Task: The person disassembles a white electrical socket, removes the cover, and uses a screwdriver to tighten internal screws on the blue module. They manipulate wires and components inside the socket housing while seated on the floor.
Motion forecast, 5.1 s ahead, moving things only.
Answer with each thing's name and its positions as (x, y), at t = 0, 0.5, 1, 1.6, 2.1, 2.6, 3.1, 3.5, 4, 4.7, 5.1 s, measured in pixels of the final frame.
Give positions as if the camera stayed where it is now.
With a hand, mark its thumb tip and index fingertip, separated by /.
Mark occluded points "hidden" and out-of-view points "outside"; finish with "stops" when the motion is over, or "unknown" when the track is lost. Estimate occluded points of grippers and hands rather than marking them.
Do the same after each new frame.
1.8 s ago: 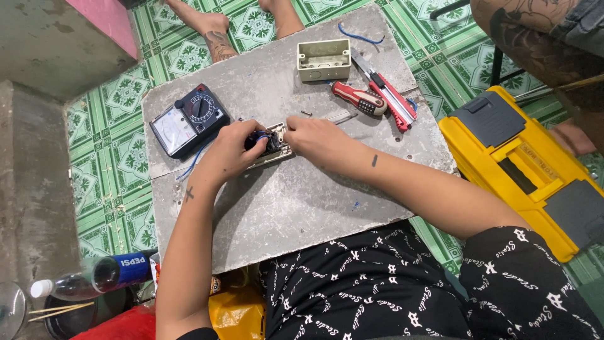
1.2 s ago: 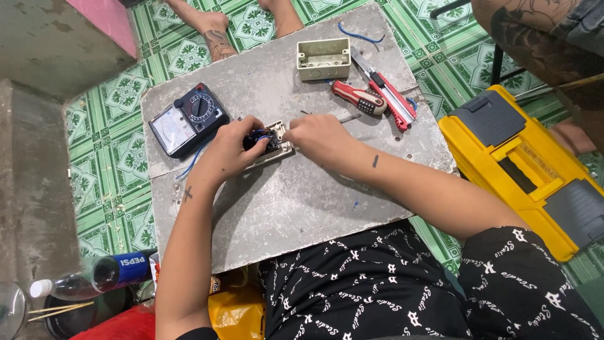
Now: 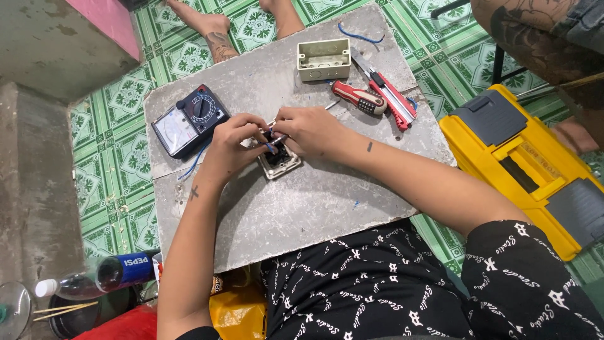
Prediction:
white electrical socket plate with blue wires: (277, 155) (275, 151) (275, 151) (277, 148) (275, 143) (274, 143) (275, 143) (275, 143) (275, 143) (278, 143) (269, 126)
thin metal screwdriver shaft: (307, 122) (315, 122) (315, 124) (322, 119) (326, 125) (325, 126) (325, 125) (325, 125) (324, 125) (322, 125) (328, 111)
left hand: (269, 146)/(261, 144) (271, 148)/(264, 141) (269, 140)/(259, 143) (282, 161)/(274, 131) (271, 161)/(269, 125) (274, 161)/(271, 127) (276, 161)/(270, 129) (275, 160)/(270, 130) (276, 161)/(270, 130) (280, 165)/(275, 127) (273, 146)/(263, 109)
right hand: (280, 135)/(285, 132) (289, 136)/(294, 136) (289, 137)/(294, 136) (285, 135)/(298, 136) (302, 142)/(304, 137) (300, 147)/(305, 140) (301, 146)/(304, 139) (300, 145)/(305, 139) (304, 144)/(305, 137) (305, 141)/(303, 136) (307, 126)/(306, 124)

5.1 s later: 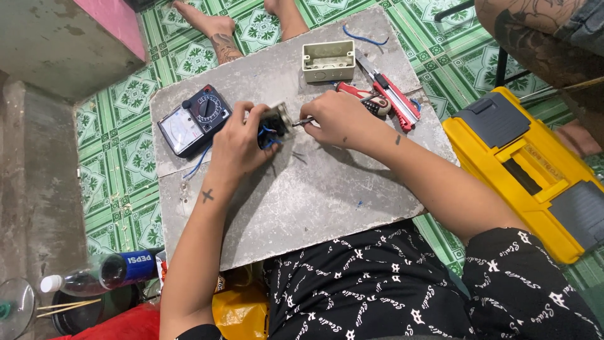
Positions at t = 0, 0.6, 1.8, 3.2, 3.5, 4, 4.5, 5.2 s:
white electrical socket plate with blue wires: (273, 126) (264, 107) (284, 157) stops
thin metal screwdriver shaft: (332, 110) (334, 110) (303, 141) (300, 141) (299, 142) (299, 141) (299, 142) (335, 132)
left hand: (277, 146)/(267, 109) (250, 105)/(266, 98) (287, 175)/(289, 140) (284, 170)/(288, 144) stops
right hand: (311, 126)/(310, 123) (312, 126)/(310, 122) (315, 138)/(326, 143) (311, 143)/(318, 143) (311, 143)/(321, 145) (308, 140)/(324, 147) (308, 140)/(324, 147) (307, 147)/(314, 142)

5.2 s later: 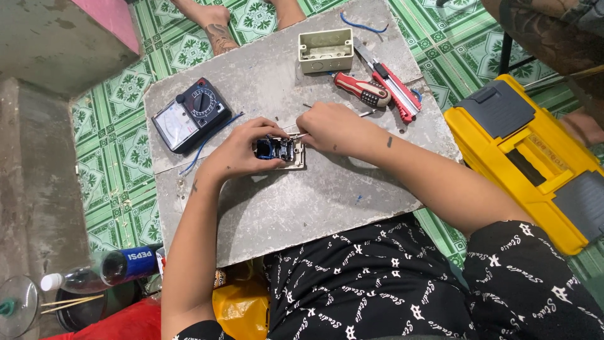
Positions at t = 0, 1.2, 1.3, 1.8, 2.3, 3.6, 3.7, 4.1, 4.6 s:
thin metal screwdriver shaft: (332, 125) (330, 123) (331, 123) (299, 137) (334, 123) (332, 116) (330, 114) (330, 118) (328, 114)
right hand: (304, 140)/(311, 135) (312, 136)/(315, 135) (312, 136)/(315, 135) (311, 137)/(311, 136) (311, 137)/(307, 135) (306, 135)/(300, 130) (305, 135)/(300, 131) (303, 133)/(305, 128) (301, 128)/(297, 119)

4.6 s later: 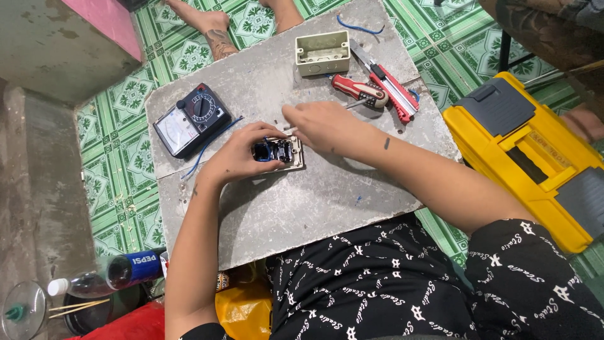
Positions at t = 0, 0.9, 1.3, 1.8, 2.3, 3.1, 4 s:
thin metal screwdriver shaft: (326, 116) (336, 120) (333, 117) (327, 111) (324, 122) (283, 121) (274, 133)
right hand: (299, 131)/(296, 122) (296, 144)/(299, 137) (296, 142)/(300, 136) (304, 128)/(309, 121) (298, 138)/(300, 131) (283, 116)/(269, 115) (269, 140)/(269, 134)

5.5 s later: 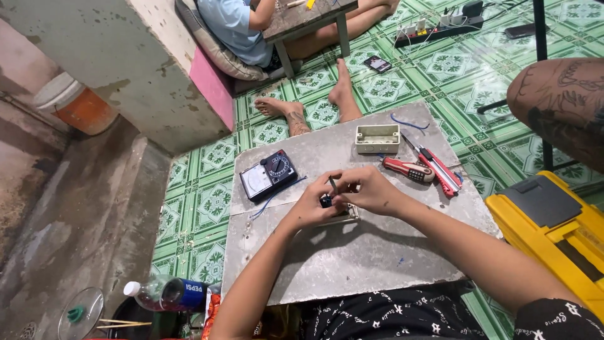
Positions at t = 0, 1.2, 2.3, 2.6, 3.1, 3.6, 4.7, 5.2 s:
left hand: (347, 204)/(337, 204) (346, 200)/(339, 205) (344, 201)/(341, 202) (344, 202)/(333, 204) (345, 203)/(335, 207) (348, 203)/(336, 204) (352, 216)/(349, 200) (345, 218)/(336, 200)

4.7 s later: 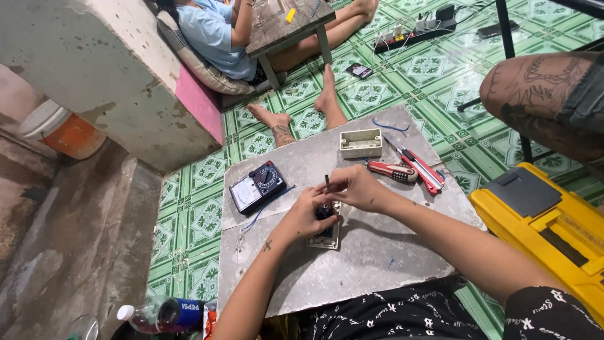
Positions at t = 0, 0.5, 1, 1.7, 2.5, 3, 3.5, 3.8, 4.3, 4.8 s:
white electrical socket plate with blue wires: (325, 227) (326, 221) (325, 219) (326, 215) (325, 216) (330, 214) (323, 214) (322, 217) stops
thin metal screwdriver shaft: (327, 184) (326, 189) (321, 189) (329, 192) (322, 191) (331, 181) (332, 188) (334, 183) (336, 174) (344, 176)
small black socket module: hidden hidden hidden hidden hidden hidden (328, 211) (325, 211) (322, 206) (307, 193)
left hand: (341, 220)/(337, 205) (335, 223)/(325, 206) (334, 225)/(323, 205) (335, 223)/(333, 195) (336, 223)/(320, 205) (336, 228)/(330, 204) (329, 228)/(326, 184) (323, 226)/(325, 182) (324, 217)/(321, 175) (303, 193)/(312, 180)
right hand: (323, 200)/(327, 195) (330, 199)/(318, 197) (326, 201)/(323, 199) (322, 208)/(326, 202) (326, 197)/(317, 197) (327, 185)/(325, 192) (330, 186)/(326, 188) (335, 189)/(333, 187) (338, 181)/(335, 178) (337, 159)/(336, 161)

